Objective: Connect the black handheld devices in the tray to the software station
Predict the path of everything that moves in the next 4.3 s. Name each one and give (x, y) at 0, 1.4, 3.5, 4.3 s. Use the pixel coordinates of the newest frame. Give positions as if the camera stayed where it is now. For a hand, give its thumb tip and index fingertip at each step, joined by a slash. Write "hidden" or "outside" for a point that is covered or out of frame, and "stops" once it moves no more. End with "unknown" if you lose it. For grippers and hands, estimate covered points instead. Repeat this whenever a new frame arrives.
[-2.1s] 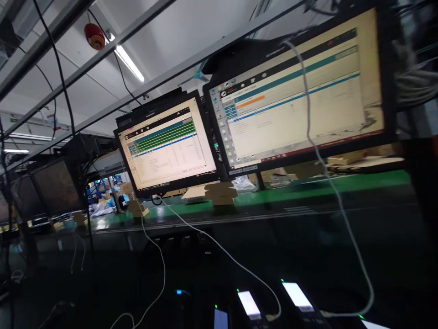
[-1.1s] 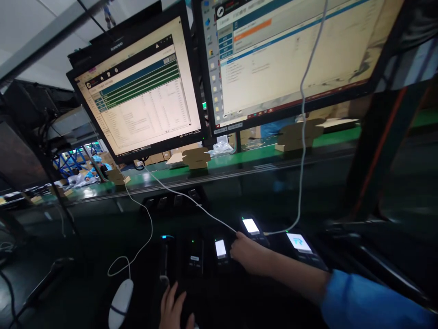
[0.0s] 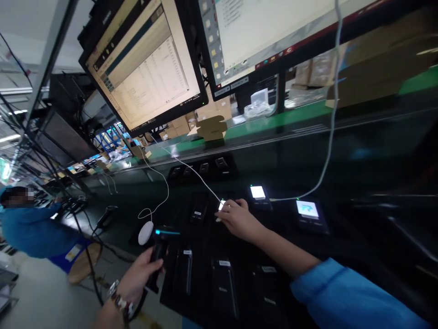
white USB cable: (195, 172) (191, 182) (197, 178) (196, 178)
barcode scanner with blue light: (161, 247) (162, 232) (170, 251) (169, 246)
left hand: (166, 257)/(165, 251) (174, 243)/(173, 236) (171, 265)/(166, 256) (166, 257)/(165, 251)
right hand: (223, 216)/(216, 217) (203, 234)/(204, 244) (217, 227)/(215, 235) (215, 228)/(214, 235)

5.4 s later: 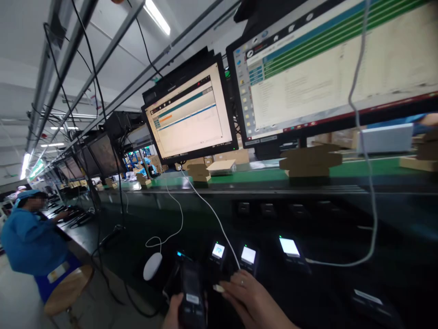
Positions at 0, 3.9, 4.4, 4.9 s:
white USB cable: (216, 216) (203, 209) stops
thick white USB cable: (368, 160) (426, 144) outside outside
black tray of unlit phones: (284, 210) (363, 204) (371, 206) (310, 215)
right hand: (225, 286)/(218, 291) (283, 216)/(290, 215) (315, 218)/(318, 215) (279, 233)/(273, 228)

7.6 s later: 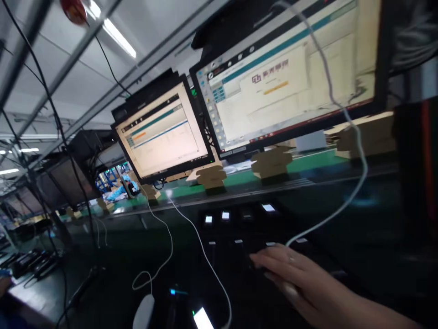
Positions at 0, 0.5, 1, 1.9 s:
thick white USB cable: (361, 151) outside hidden hidden
black handheld phone: hidden outside outside (330, 306)

